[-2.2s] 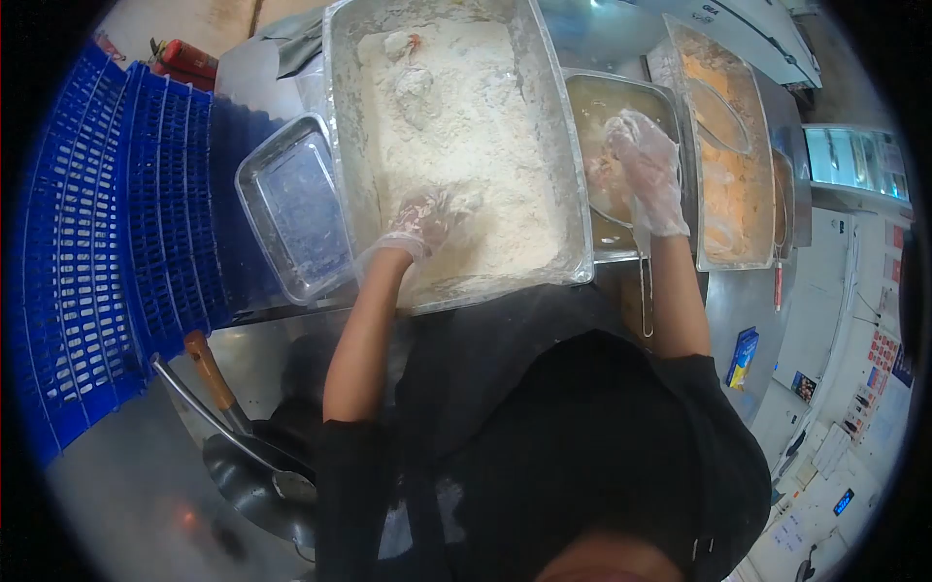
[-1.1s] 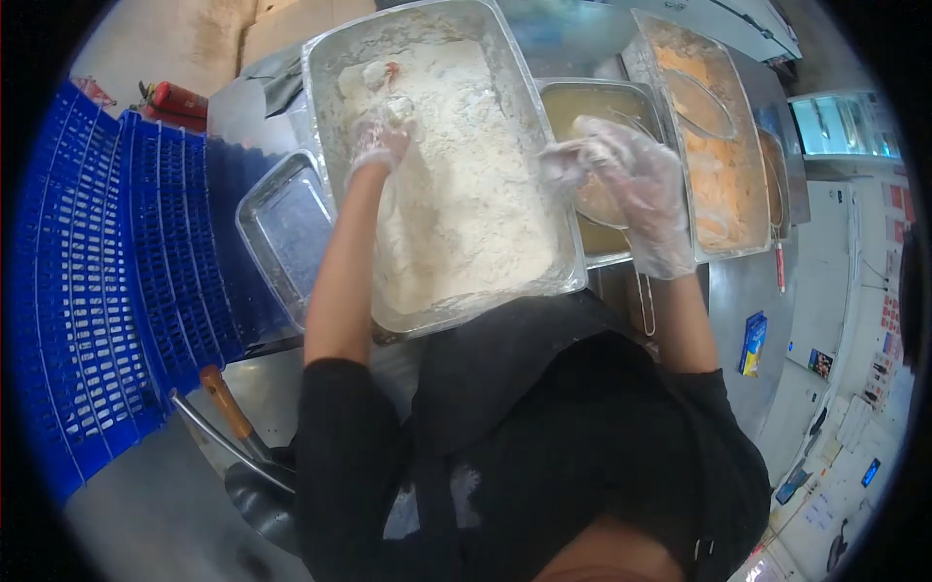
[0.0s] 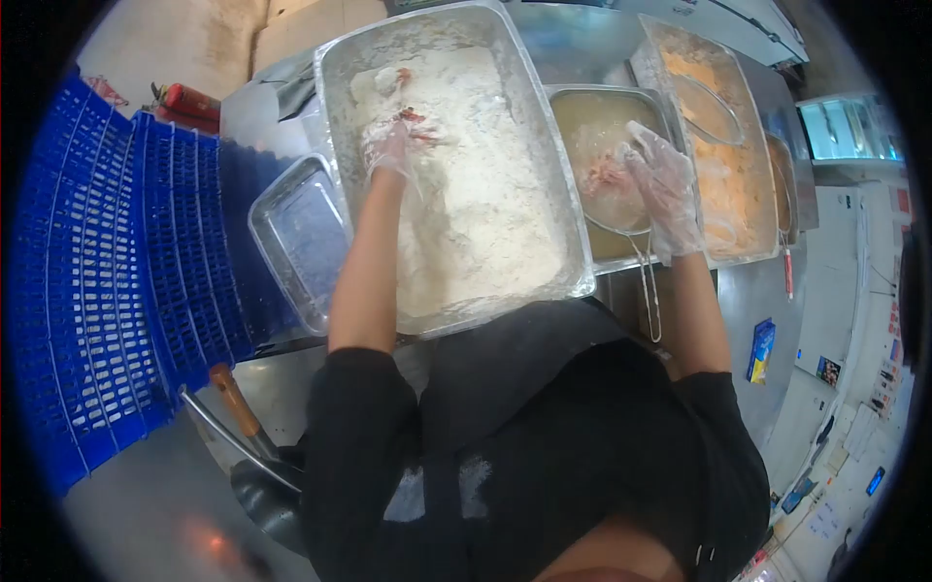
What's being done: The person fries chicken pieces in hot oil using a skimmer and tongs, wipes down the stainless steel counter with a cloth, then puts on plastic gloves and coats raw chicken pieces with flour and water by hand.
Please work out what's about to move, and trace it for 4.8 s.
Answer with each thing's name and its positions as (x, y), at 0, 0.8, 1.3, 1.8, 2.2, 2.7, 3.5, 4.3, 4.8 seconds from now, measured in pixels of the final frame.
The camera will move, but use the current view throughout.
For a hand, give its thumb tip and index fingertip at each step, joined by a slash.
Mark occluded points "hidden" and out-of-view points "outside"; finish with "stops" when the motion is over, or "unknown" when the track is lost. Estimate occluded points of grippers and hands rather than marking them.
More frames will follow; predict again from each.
floured chicken piece: (383, 137) (428, 213) (442, 213) (458, 212) (458, 209) (477, 203) (631, 188) (644, 190) (638, 196)
red-streaked floured chicken piece: (417, 127) (417, 127) (417, 127) (417, 127) (417, 127) (417, 127) (413, 116) (424, 143) (466, 177)
left hand: (402, 120)/(405, 122) (473, 293)/(463, 266) (448, 220)/(424, 188) (452, 203)/(454, 192) (428, 189)/(446, 178) (410, 184)/(427, 183) (441, 144)/(429, 103) (427, 146)/(425, 132) (475, 242)/(447, 217)
right hand: (629, 152)/(630, 134) (478, 269)/(492, 247) (482, 226)/(470, 175) (473, 250)/(475, 198) (482, 224)/(471, 189) (496, 209)/(489, 191) (656, 199)/(649, 181) (643, 190)/(647, 189) (488, 242)/(501, 227)

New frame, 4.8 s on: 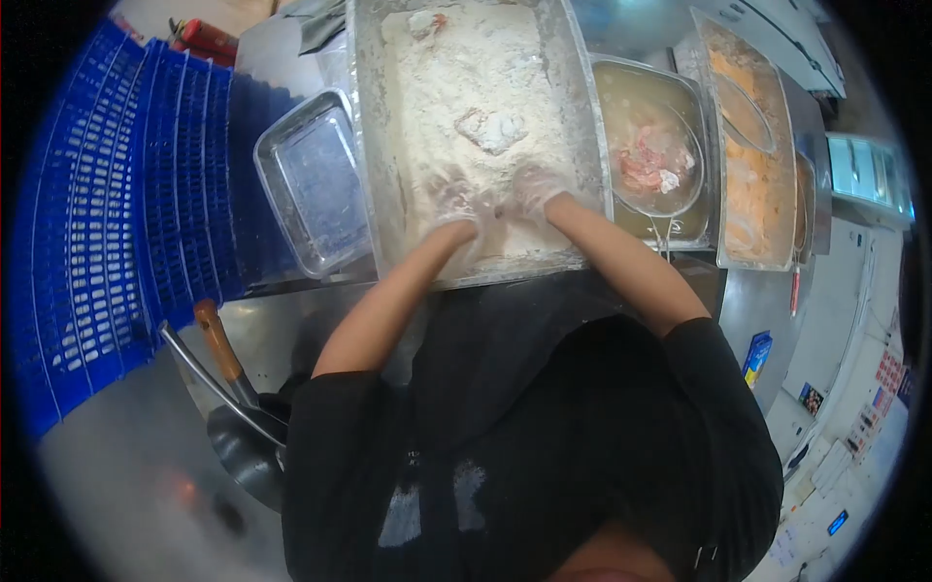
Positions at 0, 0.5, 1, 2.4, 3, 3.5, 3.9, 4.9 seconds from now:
red-streaked floured chicken piece: (491, 131) (483, 133) (475, 135) (536, 141) (642, 115) (678, 120) (655, 115) (663, 130)
floured chicken piece with red tip: (427, 23) (427, 23) (427, 23) (427, 23) (411, 22) (422, 29) (421, 46) (495, 132)
left hand: (491, 198)/(465, 169) (431, 136)/(456, 139) (429, 121)/(452, 123) (439, 144)/(448, 122) (439, 11)/(415, 14) (453, 30)/(433, 13) (457, 44)/(435, 36) (501, 162)/(476, 143)
right hand: (506, 199)/(521, 186) (479, 162)/(490, 117) (472, 130)/(481, 119) (556, 132)/(545, 116) (659, 108)/(659, 98) (677, 115)/(672, 99) (656, 97)/(655, 78) (506, 159)/(525, 131)

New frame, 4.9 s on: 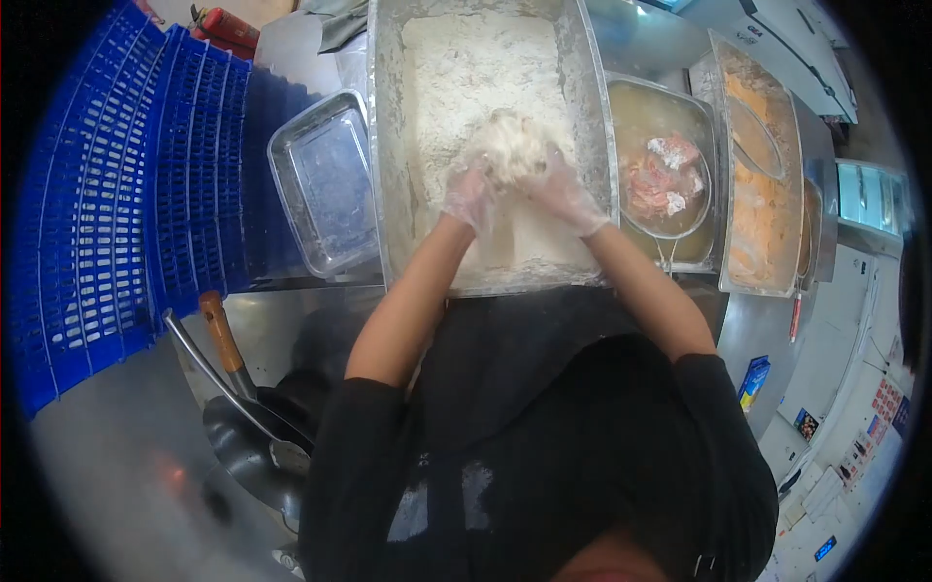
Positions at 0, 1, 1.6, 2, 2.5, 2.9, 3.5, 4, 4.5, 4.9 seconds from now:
floured chicken piece with red tip: (508, 145) (511, 142) (548, 176) (538, 174) (596, 166) (664, 144) (676, 150) hidden hidden hidden
left hand: (512, 175)/(489, 154) (489, 159)/(506, 165) (457, 160)/(478, 167) (516, 139)/(537, 144) (494, 141)/(521, 144) (469, 149)/(484, 152) (457, 153)/(471, 151) (455, 150)/(474, 151) (454, 156)/(463, 154) (452, 156)/(464, 153)
right hand: (517, 173)/(538, 146) (527, 194)/(515, 154) (572, 173)/(569, 141) (580, 208)/(573, 169) (619, 177)/(611, 158) (678, 156)/(679, 146) (685, 198)/(688, 196) (694, 181)/(697, 176) (705, 203)/(708, 195) (709, 182)/(707, 165)

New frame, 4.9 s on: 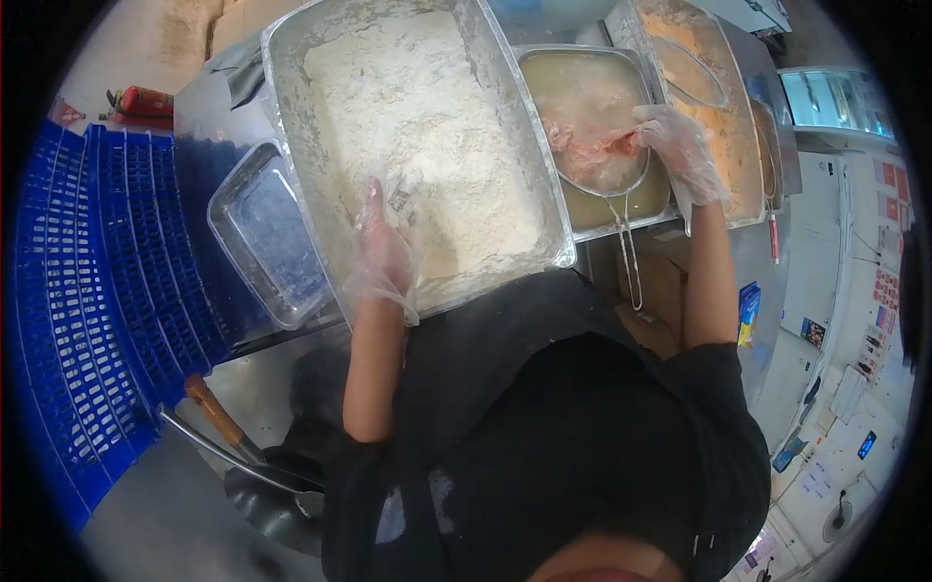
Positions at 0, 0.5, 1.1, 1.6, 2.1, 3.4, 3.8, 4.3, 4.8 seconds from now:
pile of raw chicken pieces: (596, 144) (591, 140) (595, 149) (595, 149) (595, 149) (599, 157) (607, 164) (613, 165) (615, 158)
left hand: (372, 184)/(387, 174) (374, 181)/(384, 174) (389, 158)/(371, 144) (379, 99)/(387, 100) (417, 143)/(367, 118) (409, 245)/(379, 230) (396, 248)/(368, 236) (392, 246)/(368, 238) (394, 247)/(375, 251)
right hand: (648, 132)/(642, 115) (641, 139)/(639, 119) (616, 120)/(627, 77) (437, 219)/(420, 194) (401, 106)/(439, 74) (614, 192)/(654, 122) (620, 167)/(680, 118) (639, 252)/(634, 259) (630, 194)/(630, 211)

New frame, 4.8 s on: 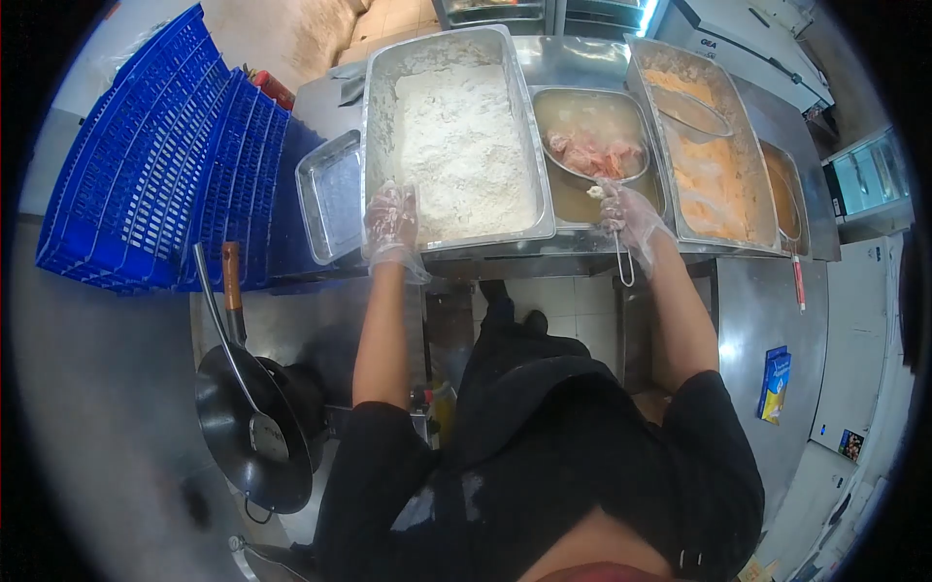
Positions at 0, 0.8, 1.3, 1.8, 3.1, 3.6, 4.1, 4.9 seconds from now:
wire mesh strainer: (596, 143) (614, 156) (617, 157) (575, 117) (619, 158) (613, 162) stops
pile of raw chicken pieces: (594, 153) (609, 155) (609, 154) (554, 109) (470, 186) (470, 186) (470, 186) (487, 201)
left hand: (409, 187)/(398, 195) (413, 190)/(398, 200) (414, 191)/(403, 200) (409, 187)/(402, 186) (401, 99)/(397, 103) (426, 100)/(409, 93) (441, 95)/(439, 96) (432, 154)/(430, 159)
right hand: (605, 179)/(605, 193) (613, 218)/(610, 230) (617, 222)/(618, 233) (575, 184)/(579, 192) (600, 191)/(595, 203) (456, 80)/(467, 70) (447, 81)/(456, 81) (470, 135)/(478, 132)

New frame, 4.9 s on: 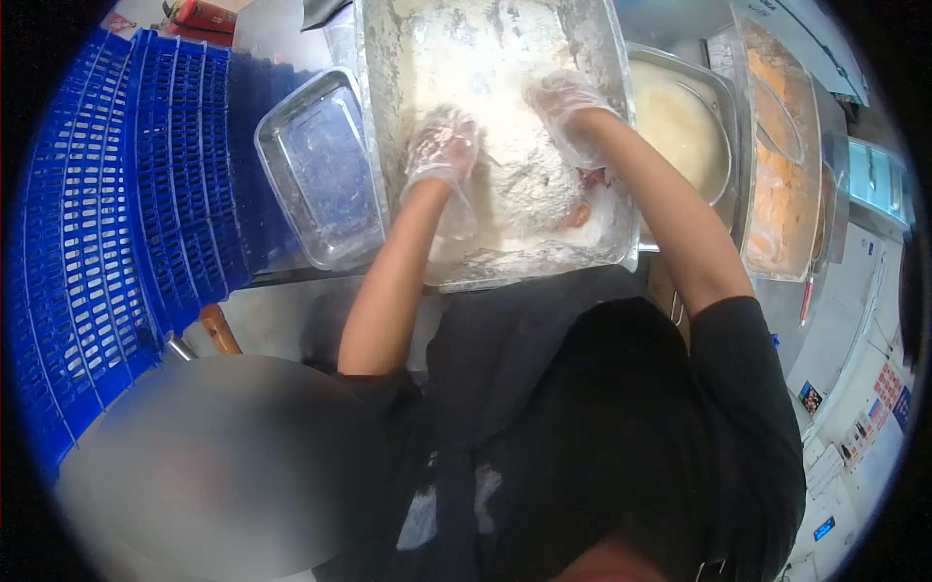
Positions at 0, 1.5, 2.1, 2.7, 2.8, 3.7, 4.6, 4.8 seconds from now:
pile of raw chicken pieces: (539, 182) (510, 130) (512, 124) (509, 116) (508, 111) (507, 111) (500, 107) (498, 106)
left hand: (474, 124)/(463, 120) (488, 153)/(520, 171) (479, 232)/(468, 228) (495, 182)/(499, 177) (510, 171)/(502, 148) (466, 230)/(454, 197) (506, 204)/(488, 178) (490, 196)/(484, 168)
right hand: (529, 99)/(533, 86) (579, 159)/(553, 186) (545, 233)/(549, 221) (569, 231)/(573, 221) (580, 213)/(578, 206) (562, 176)/(577, 166) (529, 179)/(549, 133) (522, 168)/(546, 130)

